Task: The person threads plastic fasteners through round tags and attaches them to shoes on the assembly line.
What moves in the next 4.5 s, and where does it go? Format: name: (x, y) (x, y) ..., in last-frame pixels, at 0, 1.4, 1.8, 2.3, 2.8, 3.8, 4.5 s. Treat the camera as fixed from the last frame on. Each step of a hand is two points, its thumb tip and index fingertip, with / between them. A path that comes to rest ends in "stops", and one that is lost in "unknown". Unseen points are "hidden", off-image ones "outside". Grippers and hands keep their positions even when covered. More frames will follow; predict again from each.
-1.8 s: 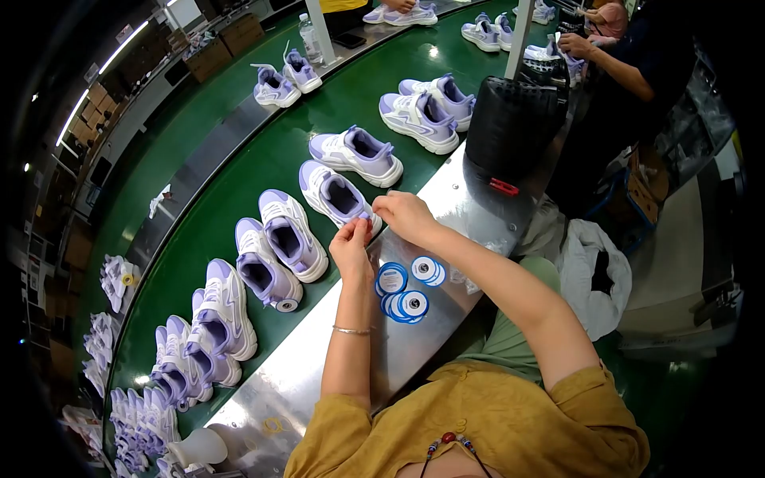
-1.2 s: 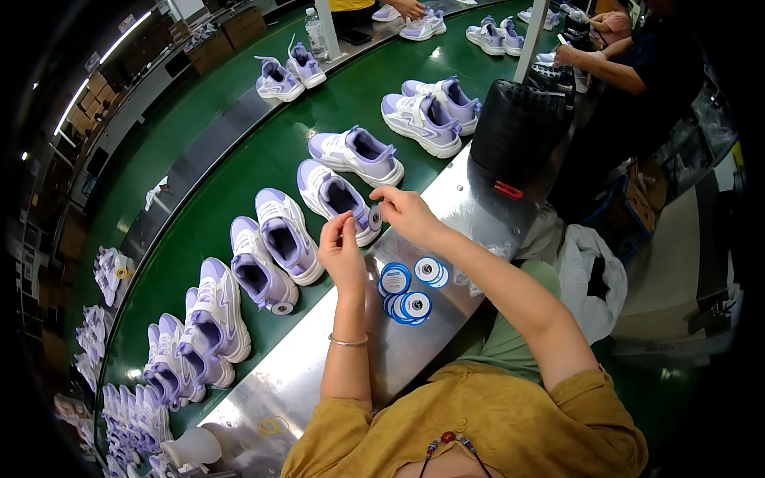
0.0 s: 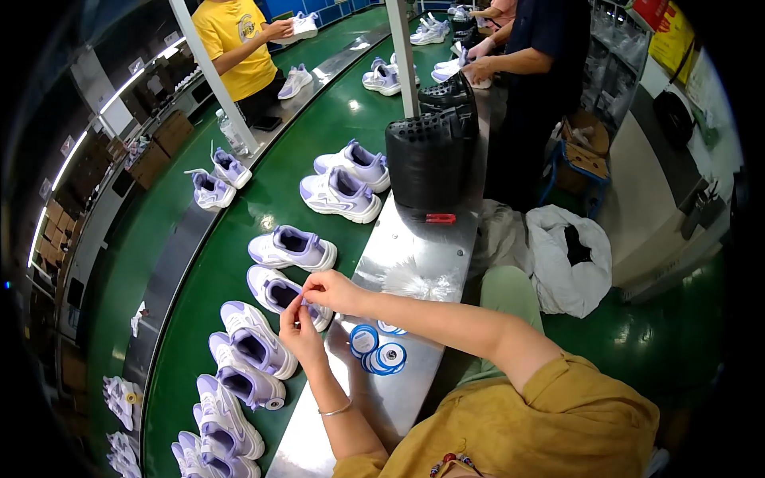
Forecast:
round blue-and-white tag: (319, 313) hidden hidden hidden hidden hidden (281, 304)
white and lavender sneaker: (282, 295) (282, 295) (279, 294) (277, 297) (274, 300) (258, 283) (257, 287)
left hand: (302, 308)/(298, 298) (311, 304)/(302, 290) (295, 304)/(294, 303) (301, 302)/(292, 305) (304, 303)/(289, 303) (279, 294)/(274, 286) (374, 242)/(371, 235)
right hand: (304, 298)/(304, 298) (313, 303)/(305, 295) (302, 247)/(298, 242) (672, 287)/(678, 258) unknown

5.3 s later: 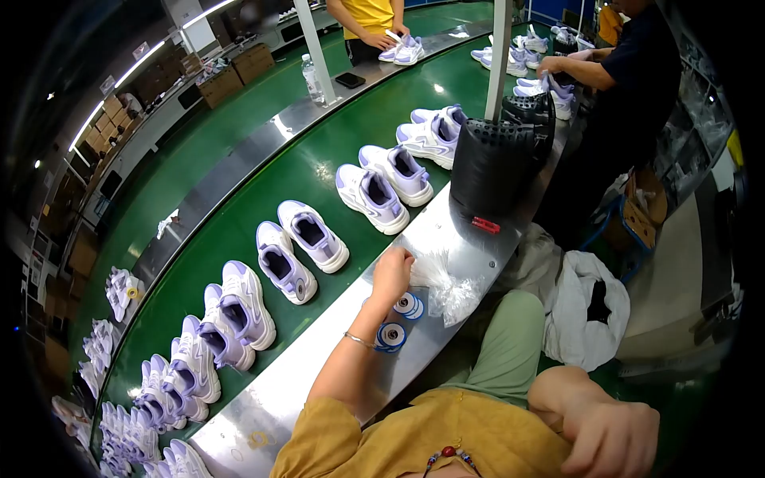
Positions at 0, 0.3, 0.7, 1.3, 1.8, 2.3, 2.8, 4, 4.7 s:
round blue-and-white tag: (368, 314) (368, 314) (368, 314) (368, 314) (368, 314) (368, 314) (382, 296) (384, 289) (395, 275)
bundle of clear plastic fasteners: (445, 288) (442, 286) (437, 294) (446, 271) (460, 258) (480, 265) (491, 230) stops
thin clear plastic fastener: hidden hidden hidden hidden hidden (461, 216) (465, 241) (457, 252) (444, 254)
left hand: (411, 260)/(407, 259) (417, 259)/(410, 260) (423, 256)/(415, 259) (450, 275)/(448, 266) (456, 273)/(455, 262) (448, 267)/(453, 255) (395, 291)/(385, 277) (392, 275)/(386, 275) (395, 256)/(391, 260)
right hand: outside (451, 275)/(447, 272) (428, 264)/(427, 259) (436, 252)/(436, 251) (436, 237)/(436, 237) (467, 205)/(463, 205) (461, 247)/(460, 251) (456, 258)/(455, 262) (443, 255)/(444, 254)

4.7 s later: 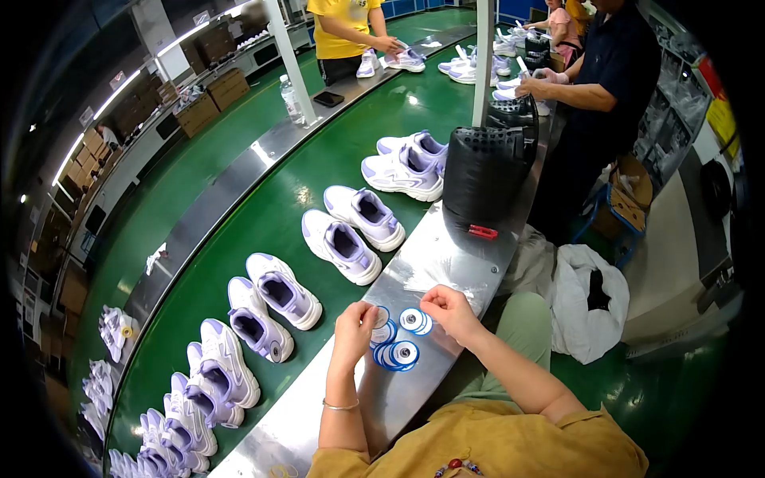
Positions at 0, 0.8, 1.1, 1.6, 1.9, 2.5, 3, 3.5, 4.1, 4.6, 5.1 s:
round blue-and-white tag: (378, 318) (398, 298) (410, 285) (415, 293) (423, 284) (423, 288) (427, 286) (428, 276) (433, 275) (432, 272) (431, 266)
thin clear plastic fastener: (421, 305) (419, 290) (423, 283) (426, 282) (434, 272) (436, 271) (439, 275) (444, 267) (449, 266) (448, 263) (448, 256)
left hand: (376, 310)/(373, 313) (405, 294)/(403, 290) (412, 286)/(409, 275) (418, 285)/(418, 280) (416, 277)/(417, 283) (439, 283)/(435, 268) (428, 271)/(430, 279) (426, 270)/(424, 272) (431, 268)/(428, 273) (430, 266)/(428, 269) (428, 258)/(426, 260)
right hand: (420, 306)/(421, 304) (424, 293)/(423, 293) (426, 285)/(425, 286) (428, 284)/(426, 284) (436, 273)/(434, 273) (441, 275)/(441, 278) (443, 276)/(441, 278) (448, 267)/(445, 269) unknown

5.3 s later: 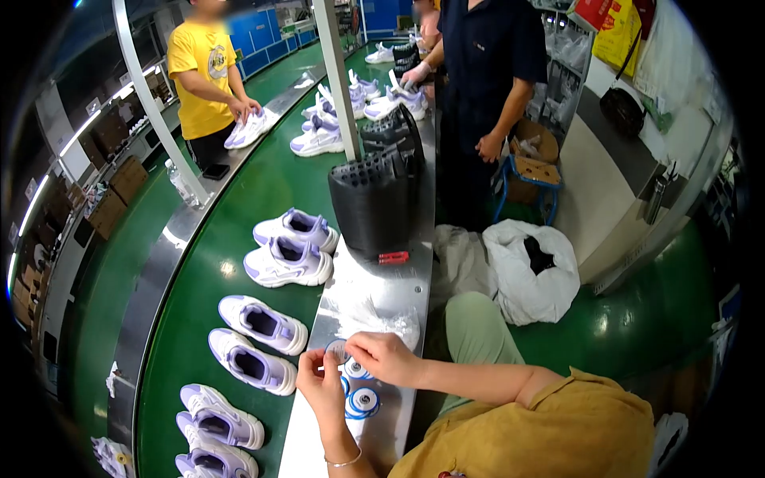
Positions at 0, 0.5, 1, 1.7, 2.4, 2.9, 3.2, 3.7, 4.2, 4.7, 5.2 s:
round blue-and-white tag: (338, 353) (336, 345) (327, 341) (337, 337) (334, 337) (336, 336) (325, 339) (311, 334) hidden hidden hidden
thin clear plastic fastener: (342, 349) (336, 344) (326, 341) (336, 338) (334, 342) (334, 341) (326, 337) (310, 337) (308, 328) (308, 333) (322, 324)
left hand: (328, 354)/(328, 354) (330, 351)/(326, 350) (321, 348)/(319, 350) (331, 345)/(329, 346) (327, 346)/(325, 346) (332, 342)/(328, 336) (325, 343)/(316, 332) (313, 342)/(292, 328) (308, 332)/(308, 331) (300, 331)/(301, 335) (282, 379)/(246, 379)
right hand: (351, 350)/(352, 349) (344, 346)/(345, 345) (334, 341)/(338, 337) (344, 338)/(350, 336) (343, 340)/(349, 339) (341, 339)/(347, 337) (332, 334)/(338, 333) (315, 333)/(320, 332) (314, 328)/(317, 329) (315, 332)/(313, 329) (329, 328)/(330, 327)

